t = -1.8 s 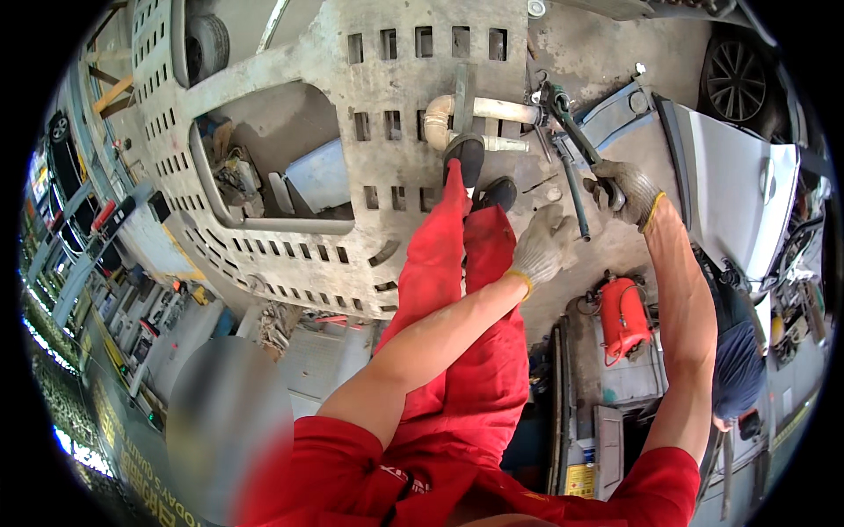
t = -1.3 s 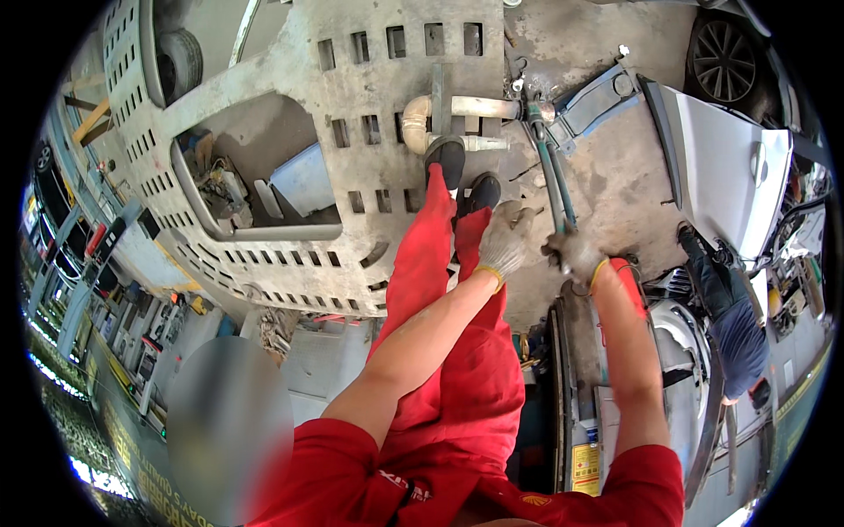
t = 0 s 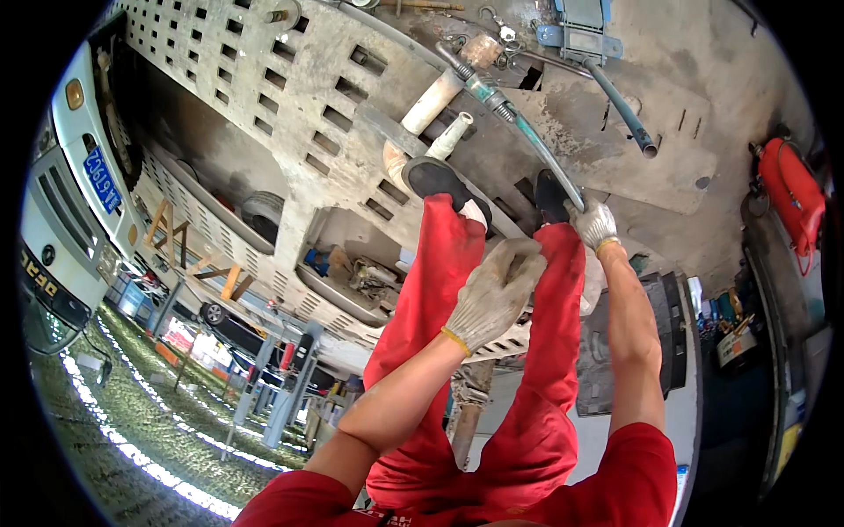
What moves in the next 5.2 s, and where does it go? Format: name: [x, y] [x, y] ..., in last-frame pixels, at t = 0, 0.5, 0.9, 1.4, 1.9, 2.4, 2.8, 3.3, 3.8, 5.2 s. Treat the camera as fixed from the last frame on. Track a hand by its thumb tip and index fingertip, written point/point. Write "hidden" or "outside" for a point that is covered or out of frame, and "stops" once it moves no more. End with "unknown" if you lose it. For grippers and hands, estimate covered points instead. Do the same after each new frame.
green pipe wrench: [517, 123] [492, 106] [486, 109] [548, 111] [534, 126] [481, 88] [513, 101] [566, 114] [543, 107] [317, 64]
left hand: [535, 271]/[535, 254] [528, 257]/[529, 231] [501, 231]/[500, 208] [501, 251]/[500, 235] [530, 257]/[527, 235] [515, 223]/[515, 209] [489, 216]/[493, 204] [522, 244]/[517, 222] [502, 237]/[503, 212] [440, 237]/[433, 209]
right hand: [567, 202]/[577, 198] [530, 207]/[558, 196] [524, 193]/[548, 196] [593, 202]/[595, 190] [563, 209]/[567, 226] [525, 154]/[555, 156] [593, 197]/[607, 179] [601, 210]/[613, 207] [576, 214]/[570, 213] [472, 22]/[501, 47]

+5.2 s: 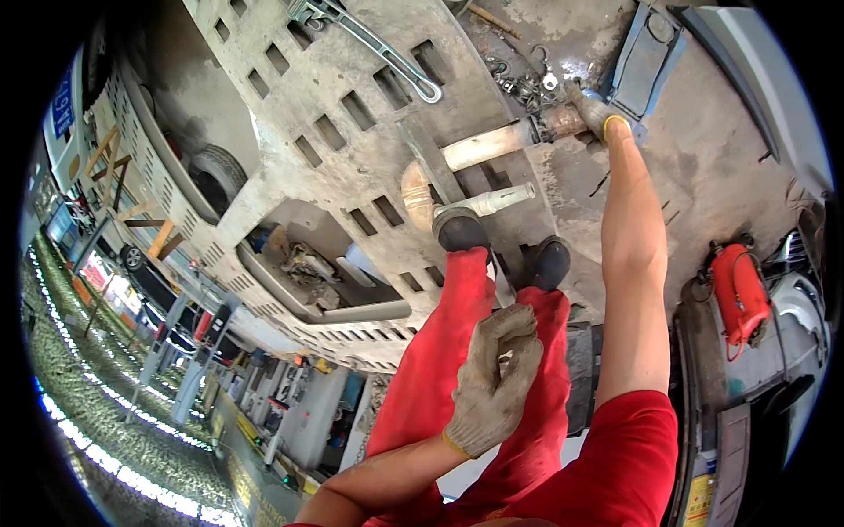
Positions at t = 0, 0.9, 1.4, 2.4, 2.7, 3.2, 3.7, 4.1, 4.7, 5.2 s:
left hand: [528, 351]/[522, 317] [543, 358]/[544, 325] [537, 364]/[543, 332] [584, 375]/[567, 361] [564, 405]/[559, 388] [528, 524]/[522, 494] outside/[348, 495] outside/[255, 506] outside outside
right hand: [563, 83]/[567, 114] [581, 129]/[574, 119] [590, 107]/[577, 93] [608, 399]/[566, 370] [604, 477]/[565, 432] outside outside outside outside/[255, 514] outside

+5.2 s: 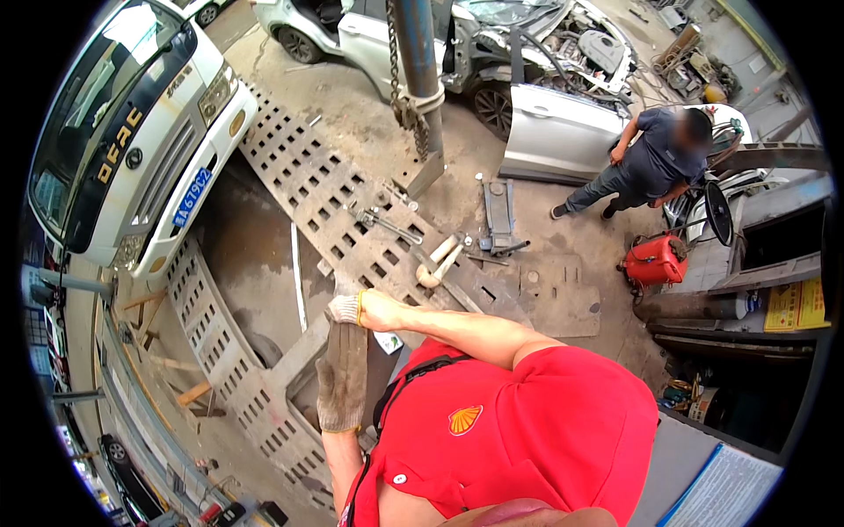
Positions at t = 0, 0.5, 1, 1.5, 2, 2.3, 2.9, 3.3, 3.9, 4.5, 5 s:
left hand: [327, 363]/[338, 337] [337, 382]/[343, 361] [356, 396]/[353, 370] [323, 412]/[318, 390] [336, 398]/[339, 384] [349, 384]/[357, 376] [354, 369]/[358, 357] [357, 356]/[362, 346] [369, 331]/[368, 316] [357, 320]/[364, 310] [357, 337]/[365, 324]
right hand: [342, 317]/[339, 313] [345, 320]/[341, 318] [365, 314]/[363, 312] [355, 302]/[347, 303] [437, 281]/[442, 285] [505, 298]/[498, 298] [507, 307]/[504, 301] [498, 299]/[496, 303] [457, 276]/[455, 274] [390, 345]/[380, 348] [382, 354]/[379, 340]

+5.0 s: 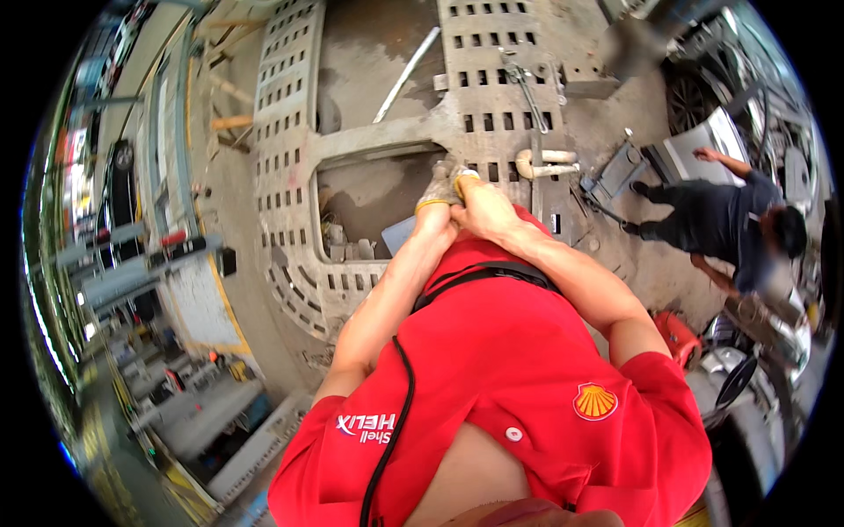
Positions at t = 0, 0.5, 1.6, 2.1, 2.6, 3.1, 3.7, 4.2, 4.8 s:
pair of gray work gloves: [451, 184] [487, 170] [536, 167] [570, 181] [536, 142] [497, 147] stops
left hand: [442, 171]/[459, 166] [442, 210]/[453, 201] [417, 288]/[420, 288] [428, 307]/[431, 306] [409, 303]/[412, 302] [409, 298]/[411, 297] [394, 288]/[397, 289] [389, 268]/[392, 270] [387, 240]/[389, 242]
right hand: [454, 207]/[461, 191] [503, 170]/[507, 162] [540, 171]/[542, 168] [554, 177]/[558, 173] [531, 160]/[534, 149] [538, 218]/[540, 222] [569, 209]/[571, 191] [533, 215]/[534, 219] [546, 224]/[547, 228]

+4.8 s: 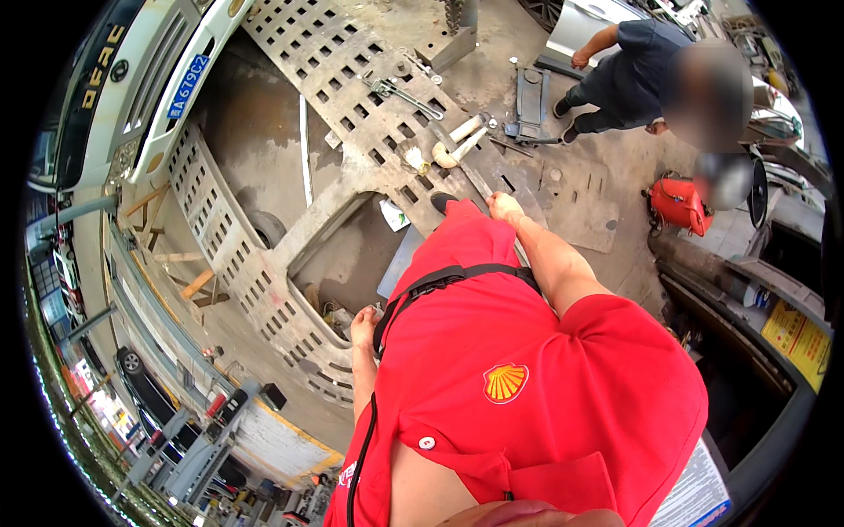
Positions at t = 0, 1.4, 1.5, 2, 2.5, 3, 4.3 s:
left hand: [368, 305]/[372, 305] [391, 316]/[398, 317] [410, 326]/[418, 327] [443, 394]/[454, 390] [391, 397]/[410, 410] [247, 387]/[250, 361] [200, 484]/[203, 485]
right hand: [485, 198]/[490, 200] [495, 187]/[504, 190] [482, 169]/[493, 173] [388, 156]/[398, 155] [329, 183]/[336, 179] [272, 190]/[276, 186] [203, 311]/[206, 306]

